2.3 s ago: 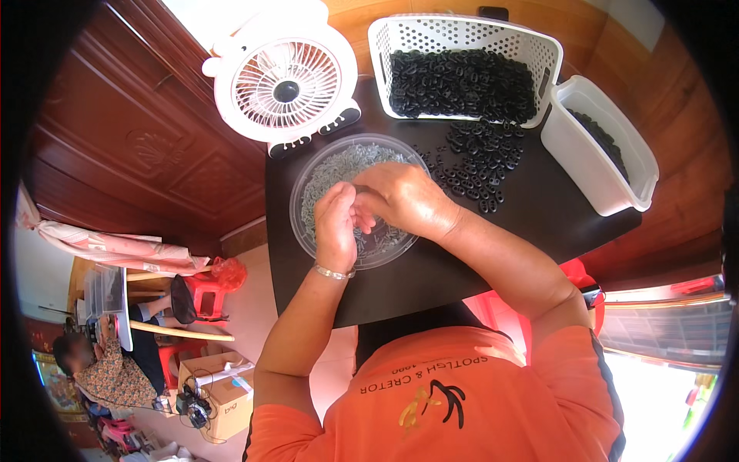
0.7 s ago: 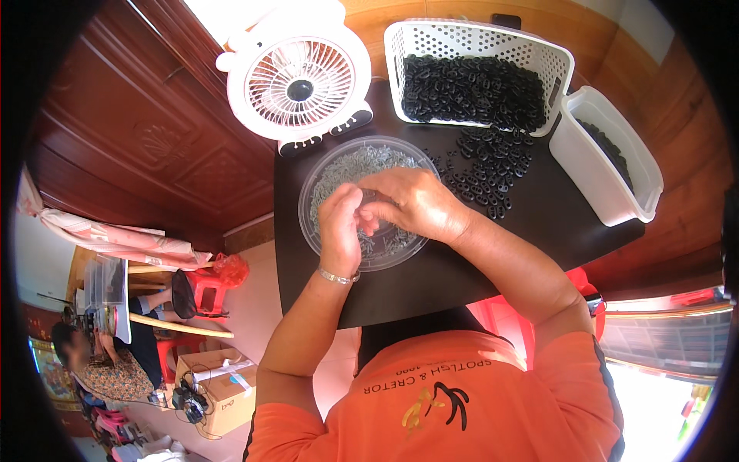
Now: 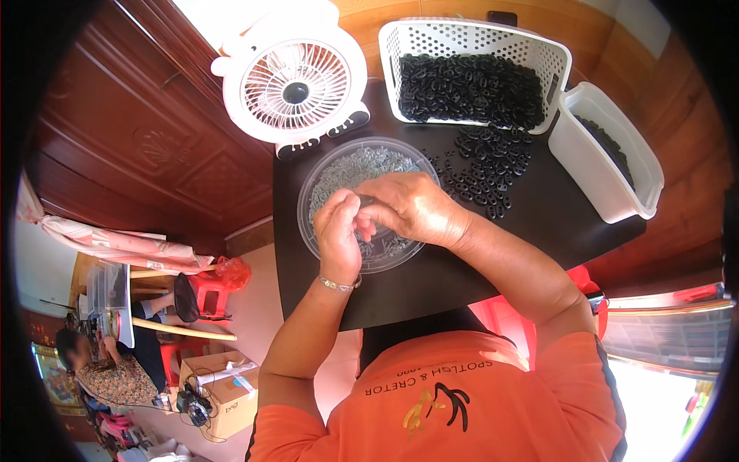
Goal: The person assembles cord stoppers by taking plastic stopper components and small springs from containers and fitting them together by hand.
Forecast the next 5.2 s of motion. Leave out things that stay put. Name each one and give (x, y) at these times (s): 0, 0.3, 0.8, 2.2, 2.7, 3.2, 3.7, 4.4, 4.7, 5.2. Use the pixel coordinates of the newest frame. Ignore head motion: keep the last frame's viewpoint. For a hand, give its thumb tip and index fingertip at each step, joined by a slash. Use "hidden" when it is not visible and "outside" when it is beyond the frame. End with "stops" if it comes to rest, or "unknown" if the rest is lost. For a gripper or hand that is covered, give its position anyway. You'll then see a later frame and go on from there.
black cord stopper body: hidden hidden hidden hidden hidden (370, 187) (340, 181) (354, 186) (360, 185) (365, 189)
left hand: (351, 197)/(361, 213) (354, 198)/(364, 211) (351, 190)/(363, 198) (352, 188)/(363, 196) (354, 188)/(366, 195) (366, 189)/(372, 198) (334, 179)/(343, 187) (348, 185)/(354, 195) (357, 188)/(363, 198) (364, 192)/(368, 203)
right hand: (365, 215)/(360, 192) (368, 212)/(364, 198) (548, 79)/(549, 75) (456, 154)/(452, 148) (447, 150)/(446, 145) (376, 191)/(375, 185) (392, 204)/(390, 195) (378, 176)/(394, 191) (375, 177)/(386, 191) (376, 191)/(379, 188)

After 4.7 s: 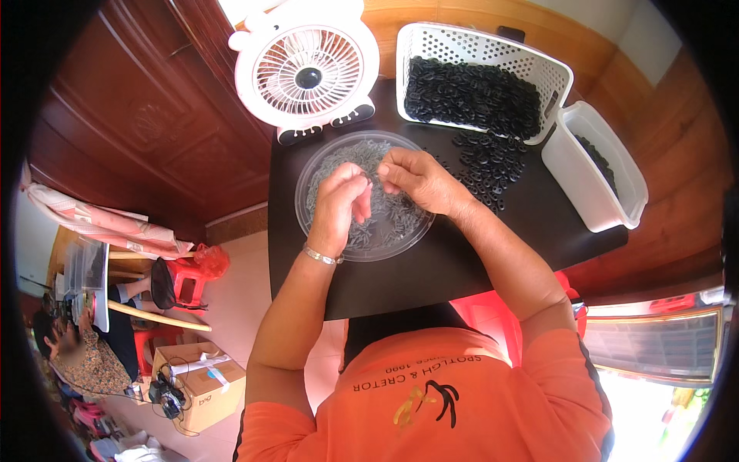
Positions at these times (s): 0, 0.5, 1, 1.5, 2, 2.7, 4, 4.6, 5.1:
black cord stopper body: (365, 174) (369, 179) (373, 181) (376, 185) (368, 178) stops
left hand: (362, 177)/(366, 187) (368, 181)/(370, 193) (372, 185)/(374, 196) (378, 190)/(376, 199) (364, 178)/(367, 191) (364, 180)/(366, 191) (358, 178)/(364, 187) (361, 183)/(365, 192) (362, 183)/(366, 193)
right hand: (380, 168)/(388, 183) (381, 181)/(383, 179) (387, 182)/(390, 179) (386, 185)/(389, 184) (469, 154)/(472, 149) (463, 158)/(461, 154) (386, 178)/(379, 164) stops

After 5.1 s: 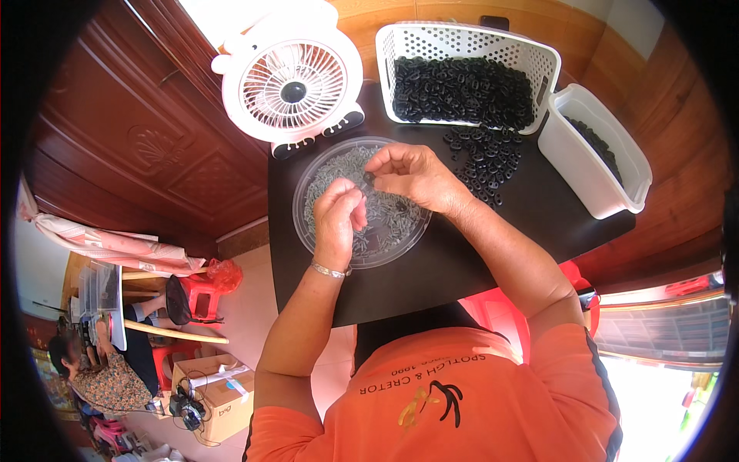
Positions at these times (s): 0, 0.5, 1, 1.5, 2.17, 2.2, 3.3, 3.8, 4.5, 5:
black cord stopper body: (357, 188) (355, 187) (361, 187) (349, 185) (355, 188) (355, 188) (360, 186) (360, 193) (384, 234) (388, 254)
black cord stopper plunger: (368, 177) (370, 177) (365, 178) (367, 178) (366, 178) (366, 178) (364, 185) (365, 191) (390, 236) (394, 254)
left hand: (354, 191)/(359, 201) (353, 191)/(359, 199) (354, 191)/(362, 198) (345, 187)/(354, 194) (355, 191)/(359, 200) (354, 190)/(359, 200) (354, 186)/(362, 190) (345, 189)/(364, 194) (367, 230)/(384, 237) (372, 253)/(391, 262)
right hand: (376, 186)/(370, 173) (381, 184)/(370, 170) (372, 182)/(366, 174) (374, 184)/(371, 174) (375, 185)/(370, 174) (374, 185)/(370, 174) (369, 201)/(364, 180) (370, 201)/(361, 183) (385, 248)/(377, 228) (390, 276)/(384, 243)

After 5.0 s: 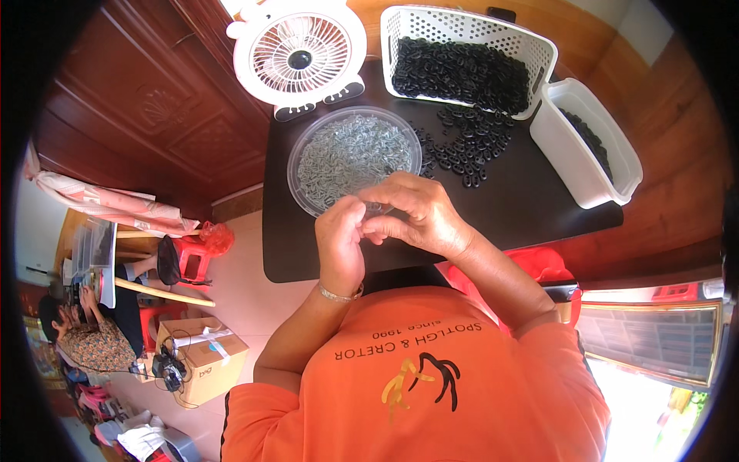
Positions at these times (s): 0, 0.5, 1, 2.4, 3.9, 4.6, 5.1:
black cord stopper body: (369, 207) (372, 209) (374, 209) (376, 212) (381, 221) (388, 219) hidden
black cord stopper plunger: (375, 208) (378, 210) (380, 211) (380, 212) (386, 223) (395, 219) hidden
left hand: (354, 205)/(372, 216) (357, 207)/(372, 216) (360, 209)/(374, 219) (367, 212)/(377, 221) (370, 215)/(373, 235) (373, 212)/(378, 230) (353, 210)/(365, 219)
right hand: (370, 228)/(366, 196) (372, 230)/(371, 199) (374, 233)/(379, 201) (381, 236)/(377, 204) (382, 238)/(382, 212) (385, 233)/(385, 214) (594, 100)/(602, 88)

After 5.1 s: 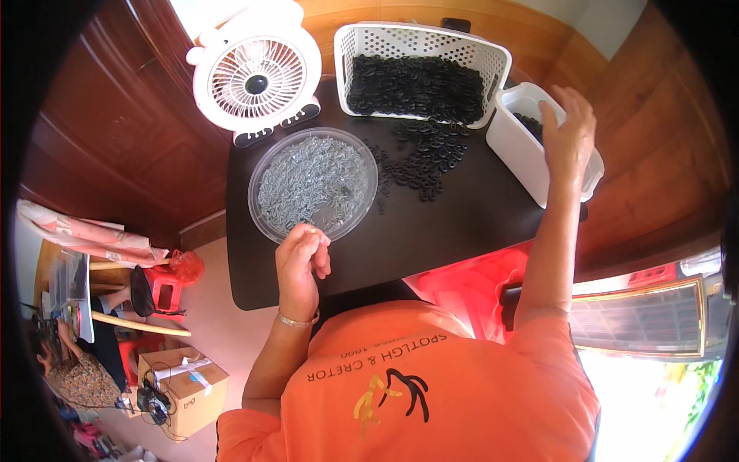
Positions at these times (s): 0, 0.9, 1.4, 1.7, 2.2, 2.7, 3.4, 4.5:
black cord stopper body: (345, 191) (330, 189) (293, 207) (289, 212) hidden hidden (307, 195) (298, 195)
left hand: (311, 236)/(324, 244) (307, 240)/(319, 251) (303, 208)/(311, 213) (295, 212)/(304, 220) (285, 226)/(295, 233) (299, 220)/(308, 227) (315, 199)/(321, 197) (299, 198)/(310, 204)
right hand: (548, 102)/(557, 89) (345, 187)/(344, 182) (310, 204)/(315, 206) (309, 208)/(312, 207) (335, 189)/(337, 181) (318, 177)/(321, 181) (311, 186)/(322, 196) (318, 196)/(321, 200)

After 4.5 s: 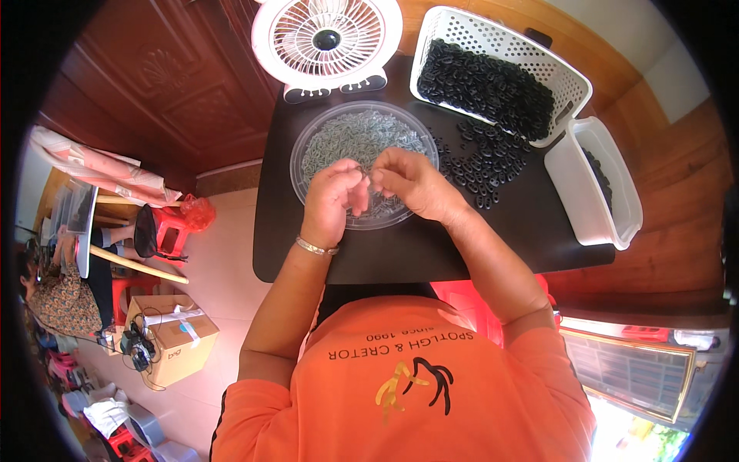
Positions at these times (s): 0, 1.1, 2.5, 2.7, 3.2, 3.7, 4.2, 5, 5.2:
black cord stopper body: (361, 171) (368, 173) (369, 177) (355, 170) (347, 163) (345, 161) (355, 168) (361, 170) (364, 172)
black cord stopper plunger: hidden hidden hidden hidden hidden hidden (393, 150) (367, 167) (370, 169)
left hand: (355, 172)/(364, 181) (363, 180)/(363, 194) (367, 180)/(371, 192) (353, 174)/(358, 182) (343, 167)/(350, 174) (340, 165)/(345, 173) (348, 170)/(354, 179) (351, 171)/(359, 180) (355, 174)/(362, 184)
right hand: (375, 174)/(376, 180) (377, 177)/(379, 179) (381, 177)/(386, 180) (431, 137)/(431, 137) (456, 155)/(456, 153) (462, 162)/(457, 154) (395, 162)/(394, 152) (373, 178)/(369, 166) (373, 182)/(368, 165)

